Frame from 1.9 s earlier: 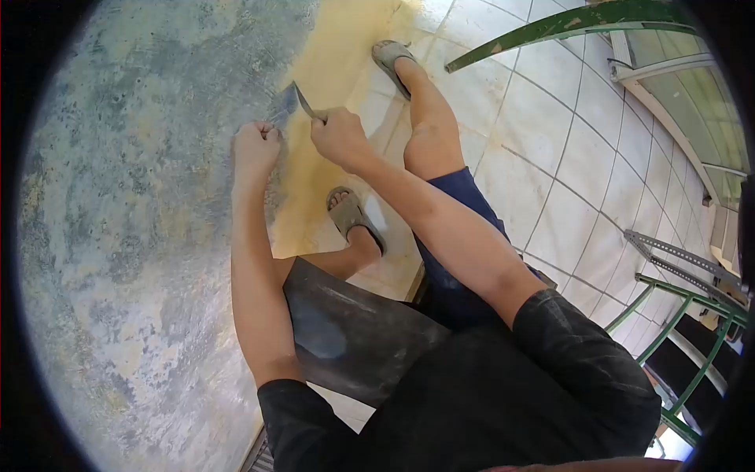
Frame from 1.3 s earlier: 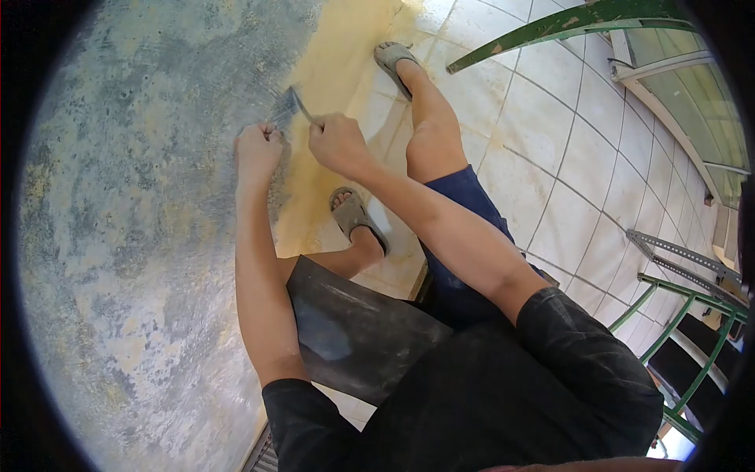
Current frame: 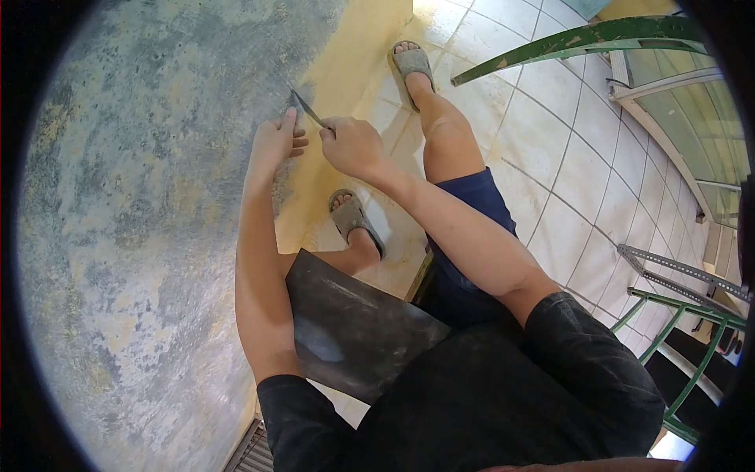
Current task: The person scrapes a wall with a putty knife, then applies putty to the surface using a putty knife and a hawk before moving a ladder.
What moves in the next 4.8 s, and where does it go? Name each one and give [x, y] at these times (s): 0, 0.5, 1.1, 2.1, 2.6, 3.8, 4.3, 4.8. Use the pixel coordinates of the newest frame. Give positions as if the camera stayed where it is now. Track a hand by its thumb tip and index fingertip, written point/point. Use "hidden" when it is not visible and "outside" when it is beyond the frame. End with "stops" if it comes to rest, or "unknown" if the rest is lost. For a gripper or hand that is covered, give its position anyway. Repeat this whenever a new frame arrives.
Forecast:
metal putty knife: [311, 114] [330, 121] [335, 115] [326, 103] [319, 104] [320, 93] stops
left hand: [299, 113]/[300, 132] [315, 104]/[321, 112] [317, 98]/[319, 104] [335, 112]/[337, 121] [325, 113]/[319, 126] [324, 103]/[317, 110] stops
right hand: [327, 131]/[328, 131] [340, 152]/[349, 132] [348, 146]/[356, 140] [333, 126]/[334, 113] [340, 128]/[330, 127] [341, 118]/[332, 116] stops

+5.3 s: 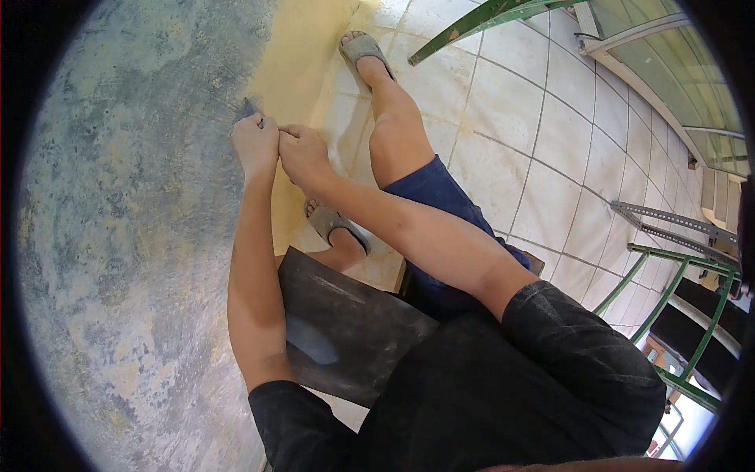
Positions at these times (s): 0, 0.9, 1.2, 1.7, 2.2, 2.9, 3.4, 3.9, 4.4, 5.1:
metal putty knife: [255, 110] [255, 110] [254, 106] [255, 104] [252, 108] [251, 104] [252, 114] [248, 106] [250, 117] [248, 125]
right hand: [284, 136]/[276, 136] [283, 131]/[272, 135] [287, 129]/[275, 139] [285, 126]/[276, 139] [288, 129]/[276, 131] [274, 133]/[265, 143] [276, 135]/[265, 144] [278, 133]/[266, 142] [280, 139]/[271, 152] [273, 147]/[268, 160]

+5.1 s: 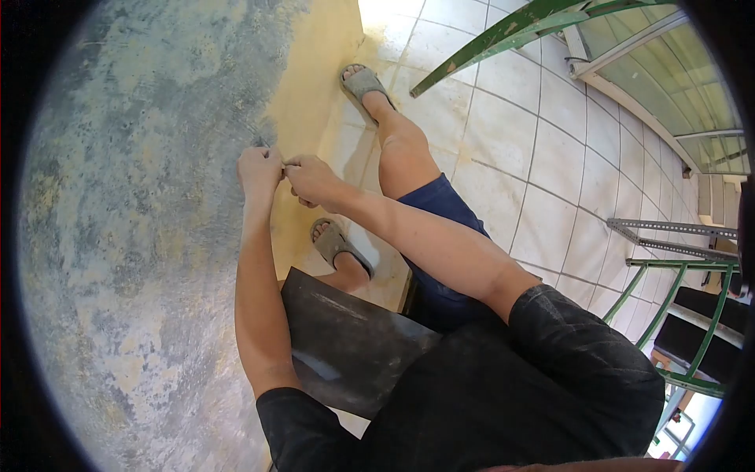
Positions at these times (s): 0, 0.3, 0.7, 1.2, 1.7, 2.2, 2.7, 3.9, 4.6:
metal putty knife: [267, 146] [291, 165] [304, 156] [278, 170] [266, 175] [257, 179] [258, 175] [254, 179] [255, 184]
left hand: [273, 147]/[273, 165] [270, 159]/[274, 182] [275, 178]/[270, 196] [284, 208]/[263, 196] [279, 173]/[278, 178] [268, 182]/[268, 193] [272, 182]/[272, 194] [260, 186]/[266, 194] [263, 191]/[264, 180]
right hand: [290, 167]/[284, 179] [302, 175]/[313, 185] [320, 168]/[324, 158] [294, 180]/[297, 172] [291, 187]/[289, 185] [276, 200]/[280, 205] [281, 199]/[285, 202] [266, 222]/[272, 221] [270, 220]/[274, 219]

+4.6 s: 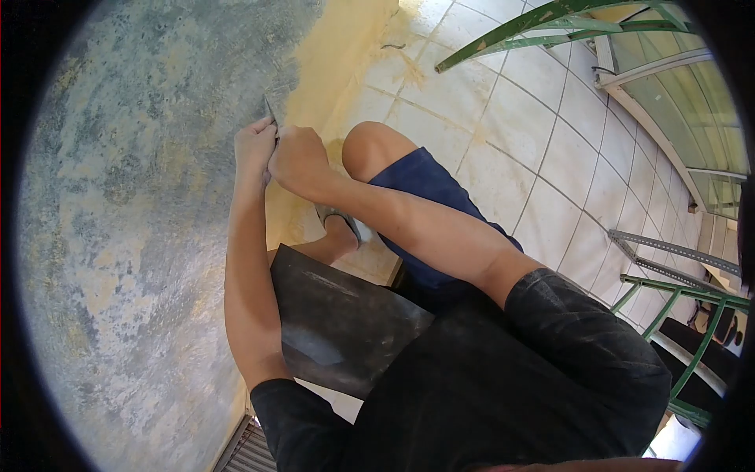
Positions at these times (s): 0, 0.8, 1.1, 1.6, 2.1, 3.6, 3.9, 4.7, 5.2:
metal putty knife: [271, 114] [271, 112] [273, 121] [280, 114] [287, 98] [297, 87] [294, 88] [298, 82] [304, 77]
left hand: [278, 124]/[280, 116] [268, 125]/[273, 115] [249, 128]/[252, 120] [245, 127]/[248, 119] [244, 127]/[247, 121] [196, 103]/[143, 102] [202, 101]/[137, 106] unknown
right hand: [280, 150]/[284, 150] [279, 147]/[284, 143] [281, 146]/[288, 150] [287, 134]/[293, 139] [291, 118]/[293, 122] [306, 103]/[305, 103] [299, 105]/[300, 105] [304, 95]/[304, 97] [310, 89]/[310, 93]

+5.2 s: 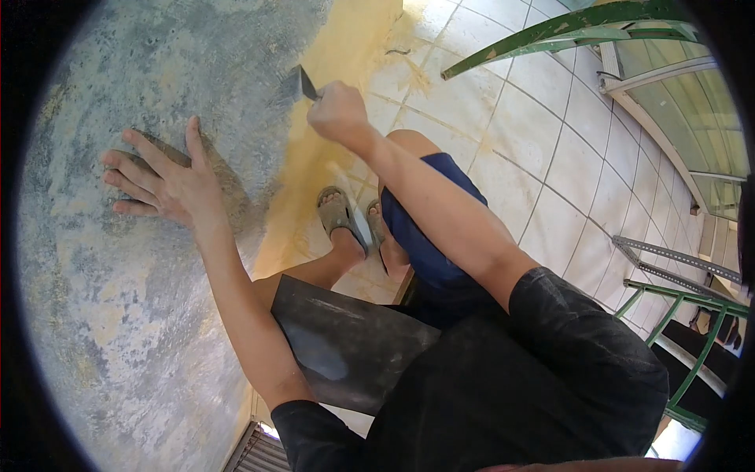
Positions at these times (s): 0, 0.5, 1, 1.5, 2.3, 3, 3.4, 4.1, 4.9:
right hand: [317, 104]/[317, 108] [321, 100]/[320, 102] [320, 97]/[319, 101] [319, 94]/[320, 97] [316, 105]/[325, 107] [320, 96]/[323, 100] [323, 96]/[328, 98] [322, 97]/[332, 99] [320, 116]/[329, 117]

